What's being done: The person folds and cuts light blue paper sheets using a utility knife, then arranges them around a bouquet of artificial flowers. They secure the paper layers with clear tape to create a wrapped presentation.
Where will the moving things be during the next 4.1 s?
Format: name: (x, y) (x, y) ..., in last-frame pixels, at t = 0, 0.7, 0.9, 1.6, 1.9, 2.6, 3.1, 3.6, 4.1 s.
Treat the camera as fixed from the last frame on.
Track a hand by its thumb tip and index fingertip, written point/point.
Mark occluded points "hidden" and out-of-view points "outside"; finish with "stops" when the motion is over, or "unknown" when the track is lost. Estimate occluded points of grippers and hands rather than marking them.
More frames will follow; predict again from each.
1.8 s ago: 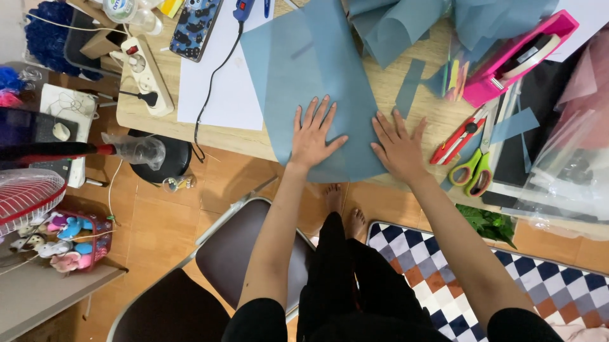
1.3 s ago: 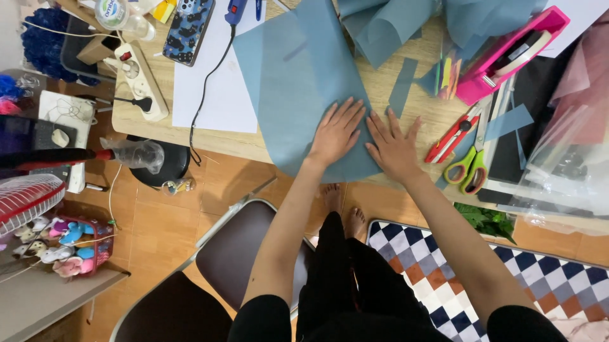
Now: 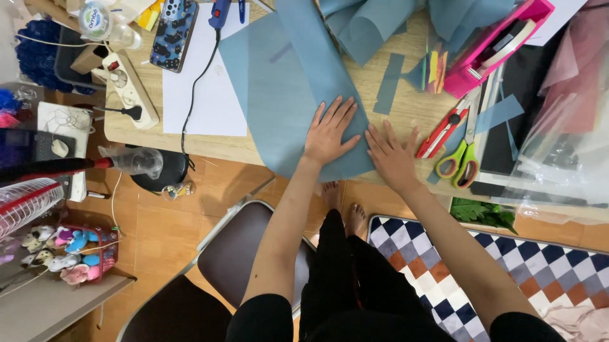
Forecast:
red utility knife: (443, 130) (443, 130) (444, 130) (408, 205) (399, 196) (393, 184) stops
left hand: (360, 136)/(356, 104) (367, 134)/(361, 104) (369, 133)/(361, 104) (379, 137)/(363, 103) (379, 137)/(368, 104) (385, 155)/(370, 105) (387, 139)/(371, 105) stops
right hand: (368, 150)/(363, 131) (438, 142)/(460, 126) (433, 127)/(476, 109) (408, 213)/(410, 191) (399, 202)/(401, 182) (388, 191)/(388, 169) (386, 192)/(387, 169) (387, 192)/(388, 169) (393, 191)/(391, 171)

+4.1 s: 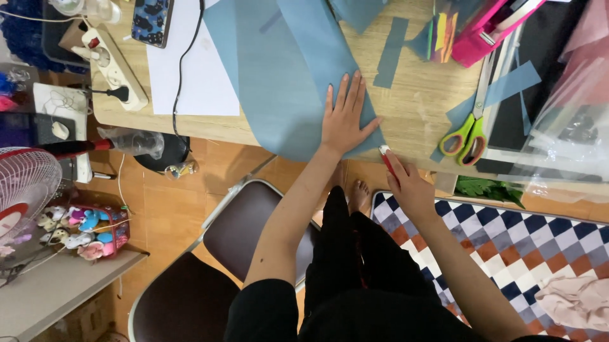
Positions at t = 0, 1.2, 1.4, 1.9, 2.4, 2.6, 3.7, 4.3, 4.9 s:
large light blue paper sheet: (290, 66) (289, 66) (287, 64) (288, 62) (291, 57) (287, 61) (309, 105) (300, 104) (294, 91)
red utility knife: (391, 165) (385, 127) (384, 118) (389, 115) (428, 114) (433, 116) stops
left hand: (384, 117)/(364, 79) (368, 109)/(363, 78) (368, 109)/(361, 78) (374, 112)/(360, 76) (367, 127)/(364, 95) (341, 127)/(344, 101) (258, 180)/(245, 166) (271, 189)/(250, 184) (306, 122)/(308, 91)
right hand: (390, 173)/(387, 152) (386, 135)/(381, 114) (385, 125)/(378, 104) (385, 123)/(382, 98) (397, 122)/(413, 86) (358, 136)/(352, 105) (389, 139)/(400, 133) (372, 128)/(395, 110) (383, 94)/(360, 113)

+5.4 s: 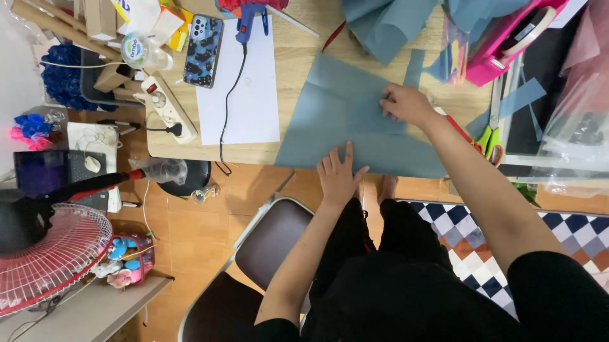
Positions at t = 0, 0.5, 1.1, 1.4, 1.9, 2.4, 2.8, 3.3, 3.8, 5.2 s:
large light blue paper sheet: (354, 123) (370, 128) (372, 137) (371, 136) (372, 134) (373, 133) (372, 132) (375, 133) (371, 133) (372, 140)
red utility knife: (457, 127) (457, 127) (457, 127) (457, 127) (457, 127) (457, 127) (457, 127) (457, 127) (457, 127) (410, 165)
left hand: (370, 168)/(348, 143) (366, 138)/(355, 112) (384, 123)/(392, 104) (385, 123)/(390, 102) (379, 122)/(385, 101) (379, 119)/(385, 99) (379, 119)/(383, 98) (366, 107)/(363, 91) (391, 113)/(400, 93) (394, 114)/(400, 93)
right hand: (382, 103)/(383, 96) (398, 122)/(392, 105) (379, 139)/(382, 115) (392, 146)/(391, 126) (399, 123)/(393, 108) (408, 116)/(397, 105) (402, 118)/(396, 104) (405, 116)/(397, 103) (406, 118)/(400, 103) (411, 176)/(414, 161)

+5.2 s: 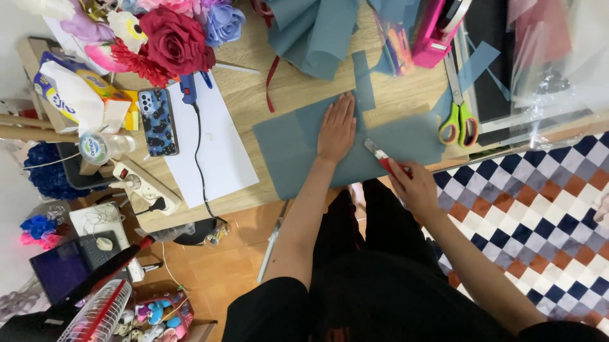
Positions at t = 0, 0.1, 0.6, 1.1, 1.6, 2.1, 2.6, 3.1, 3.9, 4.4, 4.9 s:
large light blue paper sheet: (343, 150) (343, 150) (343, 151) (344, 149) (344, 150) (340, 151) (345, 154) (360, 157) (561, 33) (564, 27) (579, 11)
red utility knife: (386, 162) (383, 160) (375, 152) (379, 150) (375, 128) (376, 92) (402, 86) stops
small light blue paper piece: hidden hidden hidden hidden hidden (330, 120) (318, 120) (295, 139) (374, 95) (404, 45) (463, 40)
left hand: (355, 118)/(353, 97) (356, 118)/(353, 97) (358, 119)/(354, 98) (357, 120)/(354, 98) (357, 121)/(353, 99) (363, 126)/(352, 100) (338, 118)/(335, 101) (255, 130)/(260, 123) (367, 76)/(359, 68) (406, 27)/(391, 25) (472, 24)/(440, 20)
right hand: (391, 174)/(388, 160) (385, 173)/(385, 158) (373, 159)/(375, 141) (379, 160)/(381, 143) (378, 141)/(378, 124) (380, 104)/(379, 88) (367, 137)/(368, 115) (366, 151)/(368, 137) outside outside (496, 33)/outside

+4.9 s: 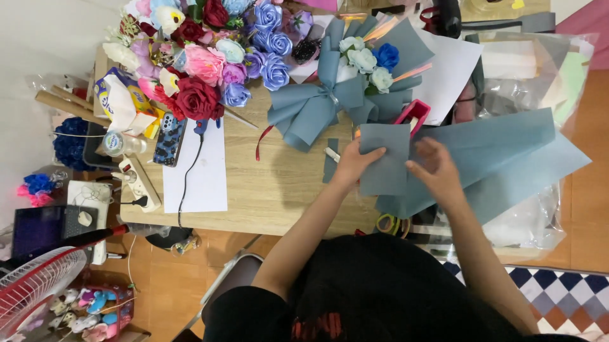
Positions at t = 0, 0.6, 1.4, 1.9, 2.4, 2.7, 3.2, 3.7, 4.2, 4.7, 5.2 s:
small light blue paper piece: (384, 160) (440, 167) (456, 122) (344, 145) (341, 150) (339, 150) (341, 153) (332, 156) (387, 138) (377, 125) (368, 133)
flower bouquet wrapped in blue paper: (344, 84) (345, 83) (330, 96) (329, 119) (333, 130) (334, 134) (332, 136) (324, 136) (307, 128) (294, 123) (317, 106)
left hand: (387, 152)/(377, 140) (328, 95)/(321, 86) (339, 151)/(333, 133) (343, 179)/(331, 154) (334, 177)/(329, 156) (333, 181)/(325, 158) (328, 191)/(334, 169) (325, 191)/(329, 164) (308, 192)/(306, 159) (302, 167)/(277, 145) (295, 117)/(300, 122)
right hand: (406, 163)/(426, 140) (446, 174)/(448, 166) (456, 148)/(460, 128) (328, 194)/(347, 141) (339, 176)/(337, 148) (362, 165)/(353, 158) (338, 187)/(346, 158) (333, 192)/(344, 170) (387, 164)/(395, 152) (382, 129)/(384, 130) (468, 202)/(469, 199)

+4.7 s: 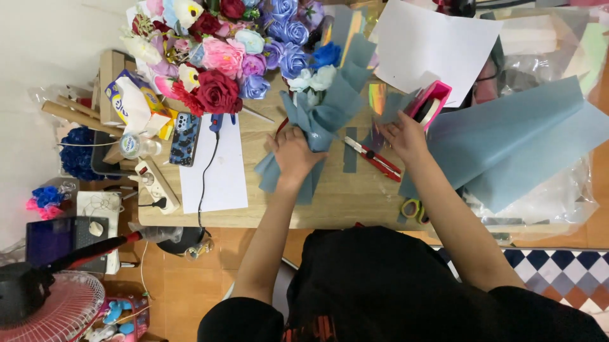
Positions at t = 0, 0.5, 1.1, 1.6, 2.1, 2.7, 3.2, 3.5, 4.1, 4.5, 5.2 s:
large light blue paper sheet: (504, 143) (504, 143) (481, 153) (526, 161) (382, 189) (318, 219) (283, 162) (299, 160) (282, 173) (282, 185) (278, 175)
flower bouquet wrapped in blue paper: (316, 109) (339, 92) (357, 100) (156, 241) stops
left hand: (326, 154)/(299, 133) (313, 105)/(318, 110) (379, 153)/(356, 123) (418, 175)/(388, 122) (339, 204)/(333, 181) (267, 246)/(261, 229) (236, 216)/(234, 209) (257, 207)/(250, 201) (257, 216)/(250, 207) (260, 218)/(254, 205) (268, 206)/(253, 195)
right hand: (402, 112)/(403, 114) (503, 176)/(503, 173) (558, 111)/(561, 105) (607, 125)/(603, 113) (508, 214)/(516, 208) (351, 218)/(359, 207) (339, 157)/(339, 129) (344, 161)/(344, 145) (294, 173)/(294, 155) (307, 188)/(307, 166) (300, 171)/(291, 162)

